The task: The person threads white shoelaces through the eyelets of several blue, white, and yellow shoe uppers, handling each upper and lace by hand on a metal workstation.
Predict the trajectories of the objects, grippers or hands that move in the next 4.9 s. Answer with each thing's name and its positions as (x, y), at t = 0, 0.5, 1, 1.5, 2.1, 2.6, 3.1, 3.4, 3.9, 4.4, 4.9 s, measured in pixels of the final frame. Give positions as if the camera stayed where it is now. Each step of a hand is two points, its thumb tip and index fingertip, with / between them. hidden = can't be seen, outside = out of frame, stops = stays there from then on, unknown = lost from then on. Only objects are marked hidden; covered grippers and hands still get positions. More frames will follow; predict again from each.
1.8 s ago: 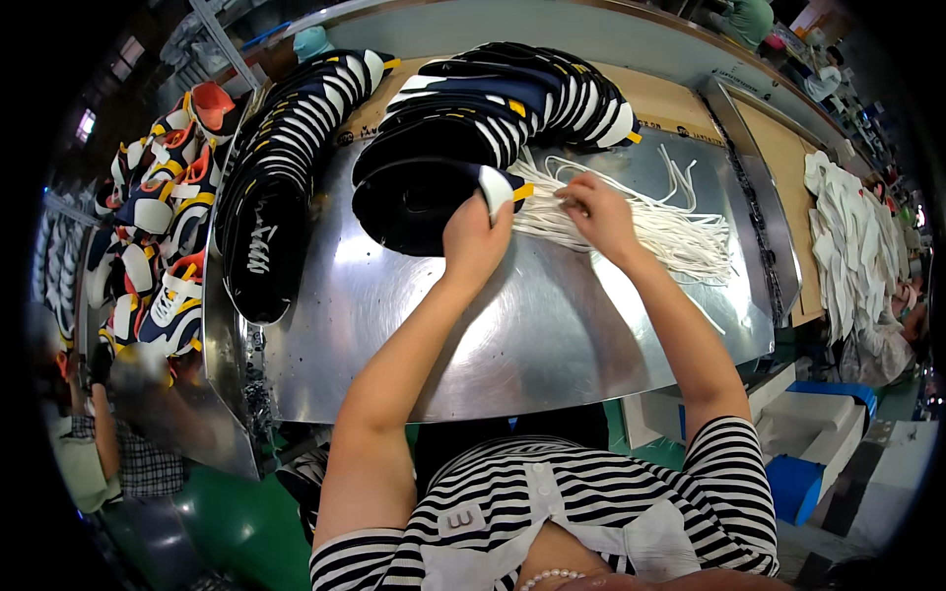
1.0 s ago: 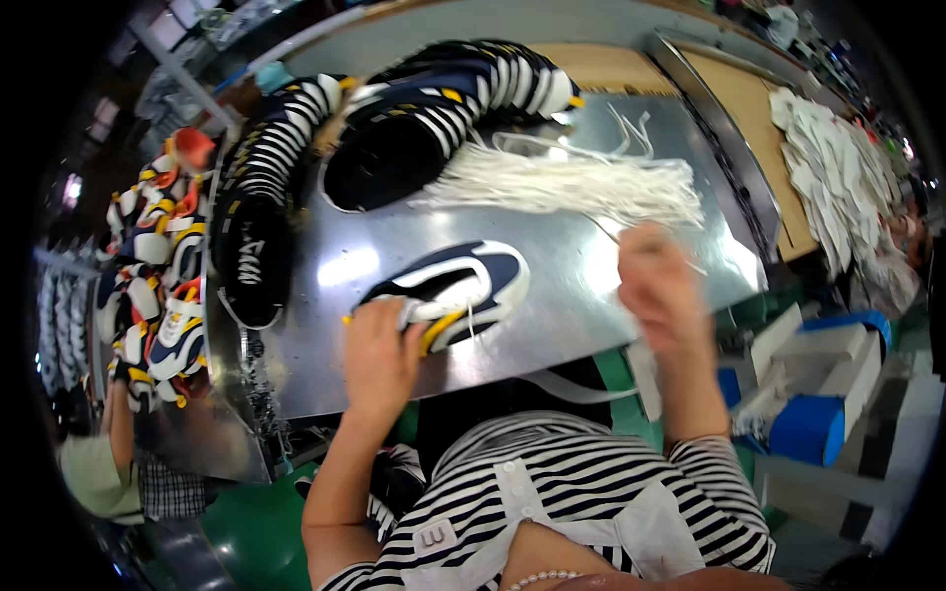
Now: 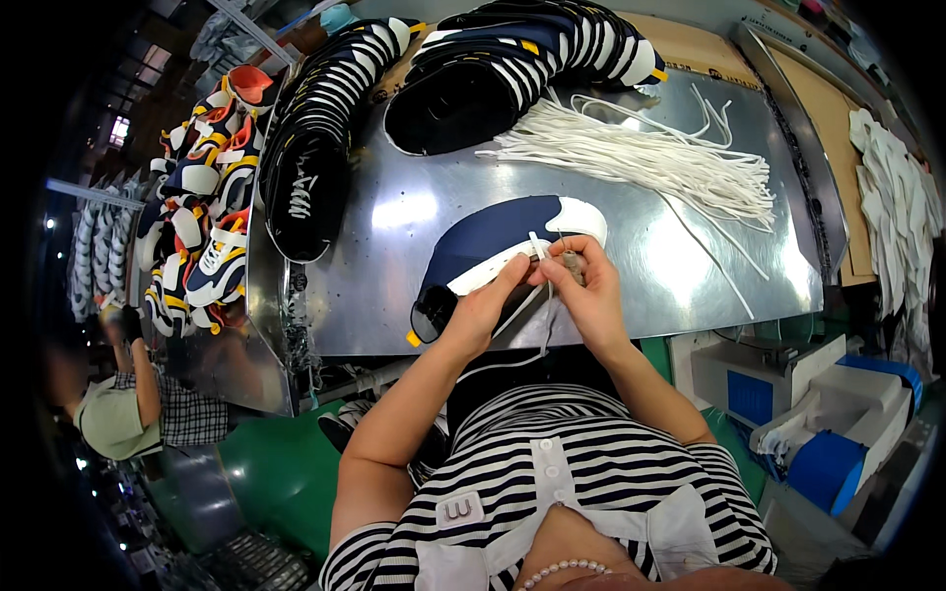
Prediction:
navy, white and yellow shoe upper: (495, 254) (505, 265) (501, 272) (489, 279) (496, 249) (491, 197) (505, 273) (511, 275) (519, 277) (518, 274) (512, 268)
white shoelace: (548, 307) (549, 323) (548, 313) (537, 323) (539, 304) (559, 282) (560, 285) (556, 254) (554, 267) (558, 263) (563, 336)
small lacing awl: (568, 266) (564, 294) (562, 291) hidden hidden hidden (591, 255) (581, 227) (571, 304) (602, 284) (632, 263)
left hand: (517, 257)/(538, 258) (525, 278)/(529, 275) (529, 283)/(531, 275) (509, 294)/(517, 291) (512, 299)/(504, 284) (491, 248)/(483, 226) (530, 307)/(527, 284) (550, 291)/(534, 287) (552, 282)/(529, 286) (540, 306)/(549, 290) (522, 323)/(537, 310)
right hand: (546, 261)/(549, 251) (543, 299)/(559, 280) (557, 295)/(558, 294) (594, 289)/(598, 262) (571, 278)/(569, 276) (608, 402)/(618, 396) (564, 261)/(558, 253) (559, 227)/(558, 210) (572, 307)/(576, 307) (550, 298)/(565, 282) (604, 274)/(604, 253)

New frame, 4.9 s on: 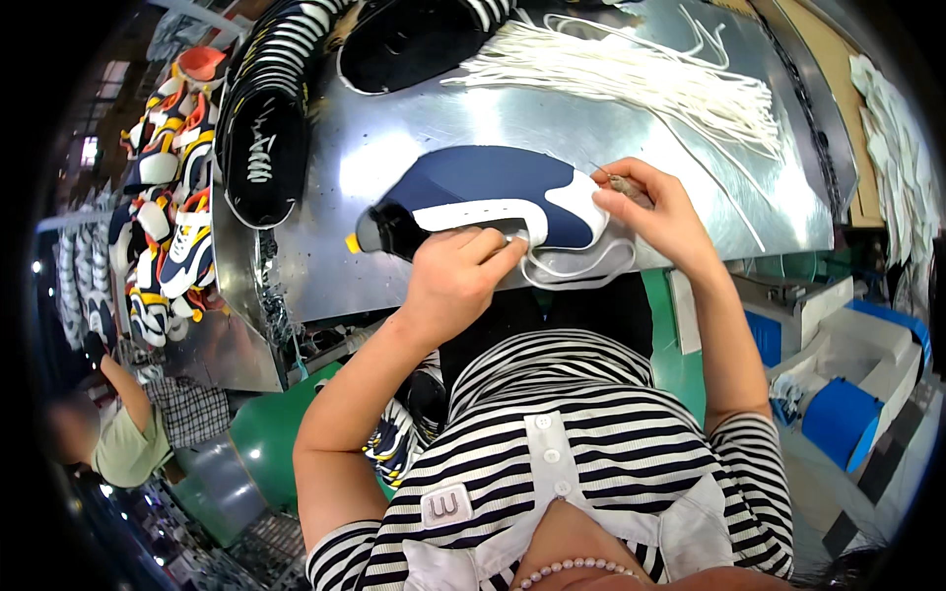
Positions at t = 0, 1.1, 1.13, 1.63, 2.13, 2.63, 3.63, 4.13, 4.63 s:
navy, white and yellow shoe upper: (488, 199) (493, 213) (493, 211) (499, 195) (533, 186) (544, 166) (534, 186) (536, 193) (542, 197)
white shoelace: (554, 272) (531, 260) (529, 258) (526, 236) (562, 188) (580, 219) (578, 231) (584, 248) (585, 248)
small lacing awl: (627, 186) (604, 197) (605, 197) (617, 193) (651, 188) (601, 192) hidden hidden hidden
left hand: (506, 261)/(522, 245) (491, 219)/(491, 206) (492, 218)/(492, 206) (426, 206)/(424, 203) (381, 219)/(383, 208) (554, 185)/(552, 170) (550, 197)/(540, 195) (555, 207)/(558, 215) (552, 209)/(559, 225)
right hand: (596, 199)/(594, 176) (563, 207)/(580, 189) (563, 207)/(581, 190) (576, 202)/(593, 187) (626, 185)/(638, 175) (573, 195)/(568, 189) (592, 199)/(595, 197) (573, 206)/(578, 184) (598, 211)/(602, 204)

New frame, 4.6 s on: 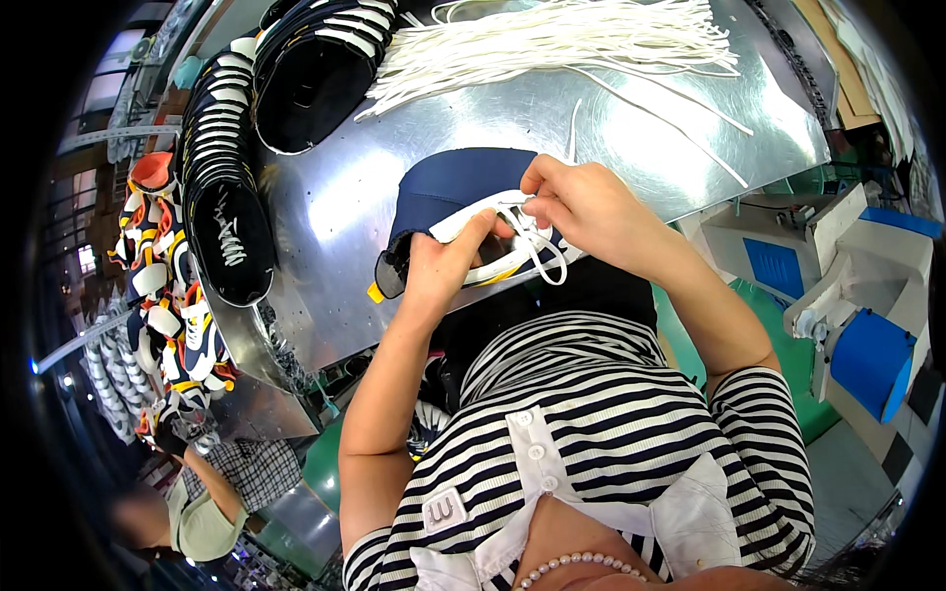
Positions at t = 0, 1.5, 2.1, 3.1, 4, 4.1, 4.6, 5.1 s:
navy, white and yellow shoe upper: (470, 207) (471, 199) (474, 213) (479, 196) (481, 209) (480, 210) (470, 239) (471, 231)
white shoelace: (532, 244) (517, 213) (415, 215) (514, 197) (511, 242) (508, 255) (500, 246) (507, 253)
small lacing awl: hidden hidden hidden (521, 239) (506, 229) (507, 221) (503, 200) hidden
left hand: (487, 214)/(501, 227) (487, 206)/(475, 196) (310, 301)/(304, 283) (492, 240)/(470, 226) (507, 269)/(491, 264) (507, 268)/(489, 260) (491, 239)/(444, 201) (482, 238)/(453, 212)
right hand: (534, 202)/(539, 191) (506, 157)/(511, 141) (512, 161)/(518, 144) (525, 244)/(530, 226) (504, 242)/(493, 225) (501, 233)/(487, 213) (478, 217)/(473, 199) (516, 236)/(521, 224)

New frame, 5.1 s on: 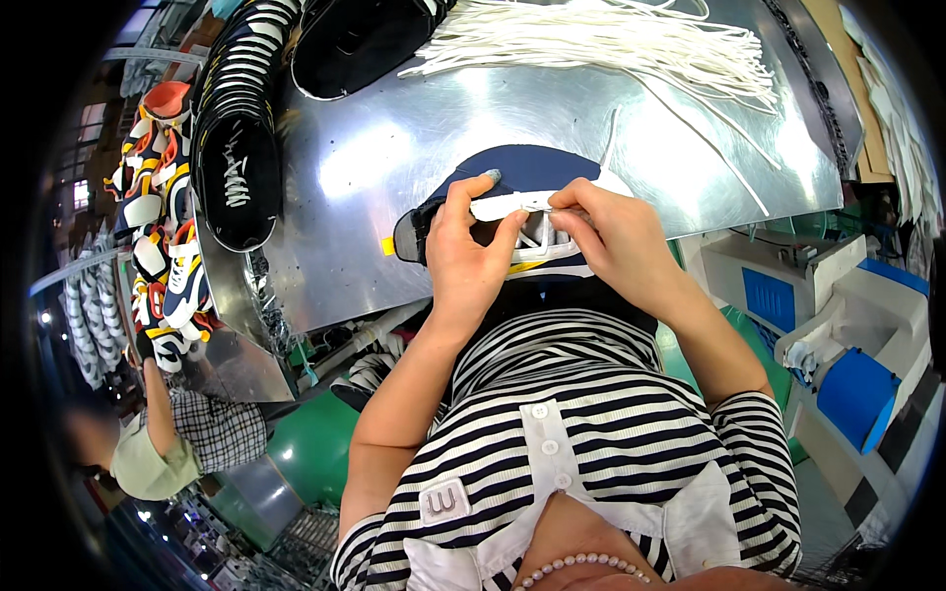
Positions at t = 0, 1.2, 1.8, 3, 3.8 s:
navy, white and yellow shoe upper: (510, 204) (515, 167) (508, 153) (497, 178) (511, 180)
white shoelace: (544, 233) (558, 200) (550, 189) (557, 174) (546, 163)
small lacing awl: hidden hidden (577, 272) (595, 182) (577, 223)
left hand: (516, 215)/(491, 183) (532, 208)/(523, 194) (522, 209)/(516, 190) (532, 216)/(515, 195) (534, 216)/(513, 201)
right hand: (556, 218)/(563, 207) (579, 299)/(581, 297) (554, 282)/(550, 278) (571, 182)/(578, 166) (570, 222)/(576, 216)

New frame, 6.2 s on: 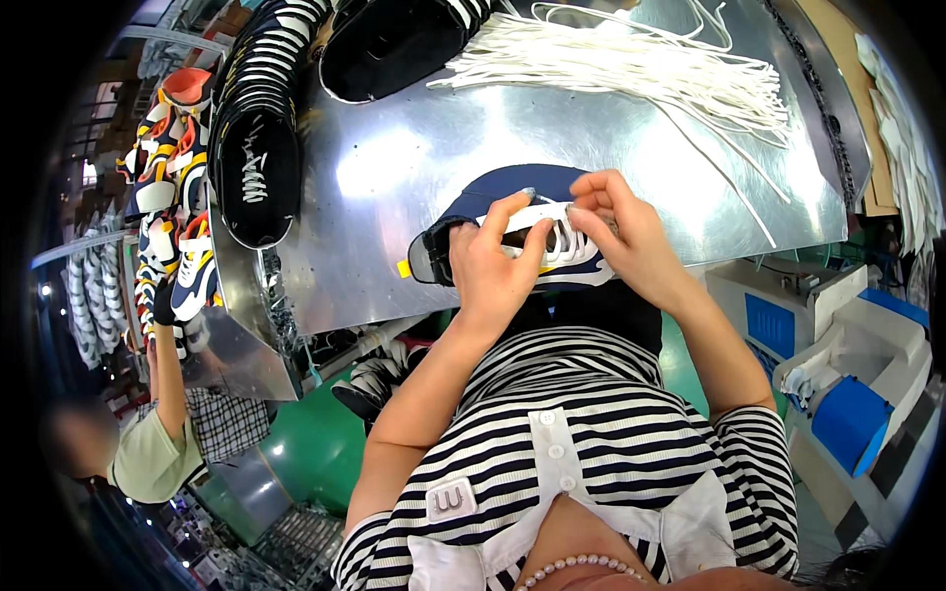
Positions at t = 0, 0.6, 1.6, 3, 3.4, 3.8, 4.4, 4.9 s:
navy, white and yellow shoe upper: (517, 225) (512, 219) (523, 219) (530, 215) (533, 213) (537, 212) (531, 233) (536, 233)
white shoelace: (565, 239) (537, 248) (530, 226) (559, 211) (562, 213) (560, 215) (568, 237) (564, 232)
small lacing awl: (603, 219) hidden (551, 224) (586, 234) (593, 259) (595, 222) (597, 171) (595, 171)
left hand: (538, 227)/(518, 201) (527, 232)/(529, 203) (528, 228)/(510, 188) (543, 260)/(525, 233) (543, 251)/(522, 228) (546, 268)/(542, 246) (544, 290)/(539, 270) (511, 270)/(531, 266)
right hand: (569, 215)/(574, 194) (538, 225)/(545, 211) (552, 231)/(542, 214) (554, 232)/(559, 233) (571, 258)/(580, 248) (556, 250)/(569, 252) (579, 176)/(590, 160) (579, 173)/(587, 159)

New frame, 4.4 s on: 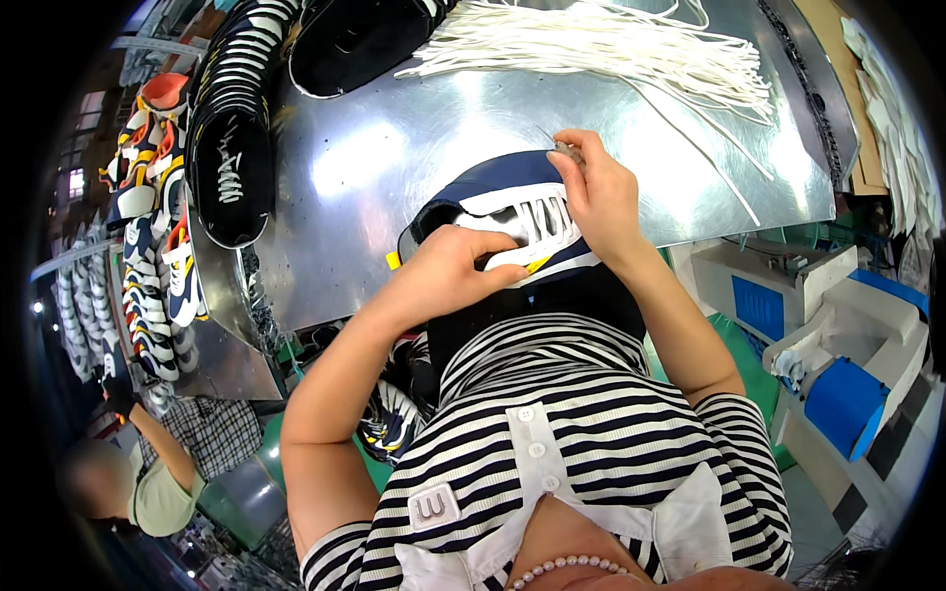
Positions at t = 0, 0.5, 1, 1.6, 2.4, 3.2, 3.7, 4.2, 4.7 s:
navy, white and yellow shoe upper: (503, 219) (514, 221) (480, 243) (468, 262) (518, 314) (507, 283) (330, 258) (242, 189) (224, 179)
white shoelace: (541, 222) (540, 218) (518, 236) (506, 253) (529, 340) (481, 315) (383, 240) (278, 201) (221, 182)
small lacing awl: (568, 152) (567, 153) (560, 171) (554, 181) hidden hidden (471, 207) (534, 164) hidden
nested stack of unlaced shoe uppers: (372, 33) (372, 33) (372, 33) (372, 33) (372, 33) (372, 33) (372, 33) (372, 33) outside
left hand: (518, 276)/(513, 256) (485, 257)/(505, 253) (471, 307)/(474, 292) (491, 256)/(463, 212) (515, 284)/(531, 239) (489, 242)/(495, 189) (322, 252)/(339, 219) (274, 155)/(246, 143) outside
right hand: (549, 158)/(560, 142) (549, 156)/(558, 141) (538, 174)/(543, 157) (533, 189)/(535, 173) (566, 272)/(538, 266) (617, 227)/(580, 219) (461, 215)/(448, 211) (506, 167)/(500, 165) outside

